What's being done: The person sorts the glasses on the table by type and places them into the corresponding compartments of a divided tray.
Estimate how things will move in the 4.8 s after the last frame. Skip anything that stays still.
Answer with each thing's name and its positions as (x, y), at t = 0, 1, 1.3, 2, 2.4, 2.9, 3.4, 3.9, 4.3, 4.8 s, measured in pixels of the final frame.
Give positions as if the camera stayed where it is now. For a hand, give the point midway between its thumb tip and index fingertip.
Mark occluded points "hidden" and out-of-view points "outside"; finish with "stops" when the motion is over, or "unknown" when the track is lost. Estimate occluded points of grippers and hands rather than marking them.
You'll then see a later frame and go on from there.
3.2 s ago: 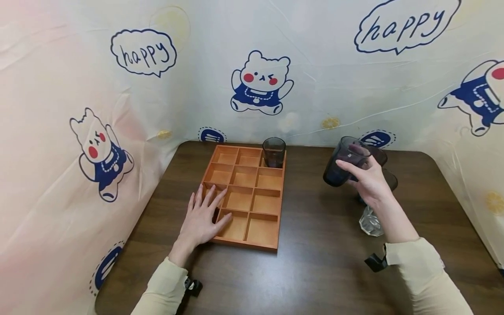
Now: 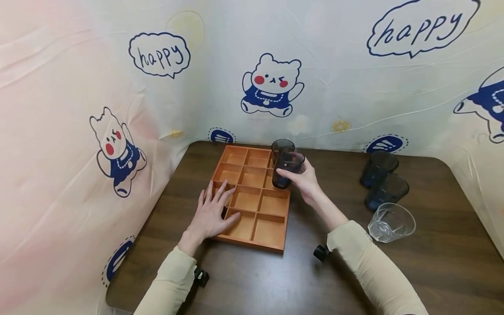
dark gray glass tumbler: (288, 170) (283, 172) (281, 173) stops
right hand: (277, 162) (270, 171) (269, 172) (268, 173) (269, 172) (272, 173) (277, 173) (291, 171) (304, 167) (329, 164)

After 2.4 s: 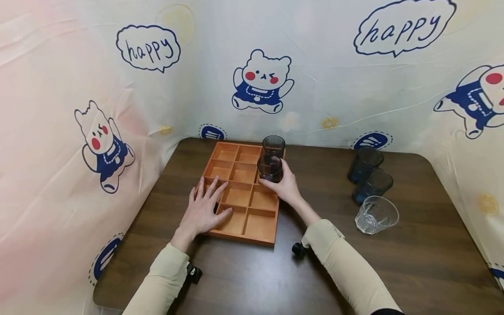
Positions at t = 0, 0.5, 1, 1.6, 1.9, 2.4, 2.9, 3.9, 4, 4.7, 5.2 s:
right hand: (260, 168) (263, 169) (268, 169) (281, 167) (294, 163) (318, 160) (340, 154) (355, 148) (354, 149) (363, 147) (366, 151)

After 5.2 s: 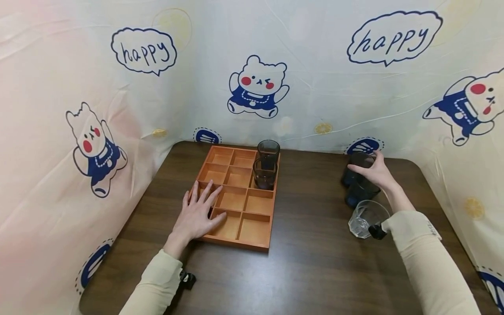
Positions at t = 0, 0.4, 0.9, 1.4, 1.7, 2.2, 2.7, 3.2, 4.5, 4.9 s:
dark gray glass tumbler: (358, 168) (358, 168) (358, 169) (358, 170) (357, 170) (357, 171) (361, 166) (360, 159) (360, 149) (350, 150)
right hand: (359, 156) (357, 159) (353, 161) (353, 162) (355, 161) (354, 161) (355, 154) (353, 151) (358, 137) (350, 140)

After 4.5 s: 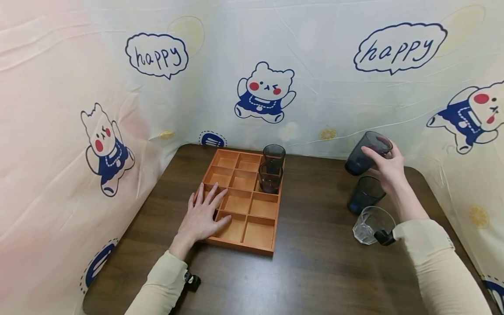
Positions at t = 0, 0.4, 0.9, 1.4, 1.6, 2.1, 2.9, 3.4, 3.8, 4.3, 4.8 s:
dark gray glass tumbler: (368, 153) (359, 154) (353, 159) (342, 164) (340, 166) (336, 169) (323, 176) (314, 179) (309, 180) (301, 182) (292, 187)
right hand: (363, 142) (355, 145) (348, 146) (336, 152) (334, 153) (331, 156) (316, 164) (307, 168) (302, 169) (293, 173) (282, 178)

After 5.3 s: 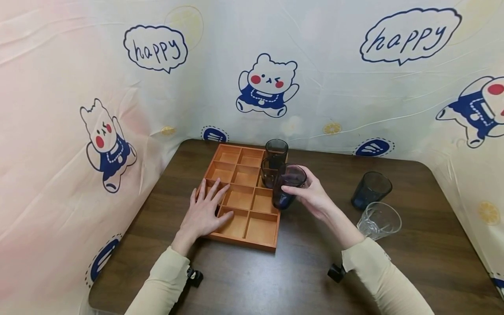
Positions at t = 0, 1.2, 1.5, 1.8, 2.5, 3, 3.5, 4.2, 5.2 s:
dark gray glass tumbler: (288, 186) (271, 188) (269, 190) (268, 191) (269, 193) stops
right hand: (280, 178) (259, 185) (258, 187) (257, 189) (256, 192) (257, 193) (257, 193) (256, 193) (261, 193)

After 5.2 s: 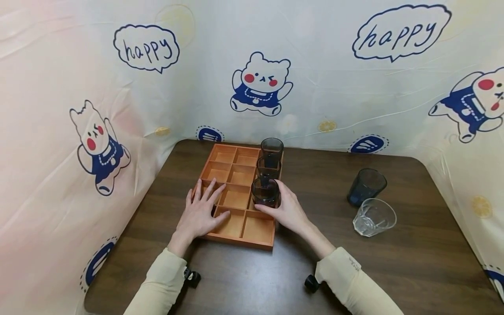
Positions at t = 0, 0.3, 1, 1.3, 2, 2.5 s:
right hand: (256, 192) (262, 196) (283, 196) (294, 196) (319, 204) (348, 196)

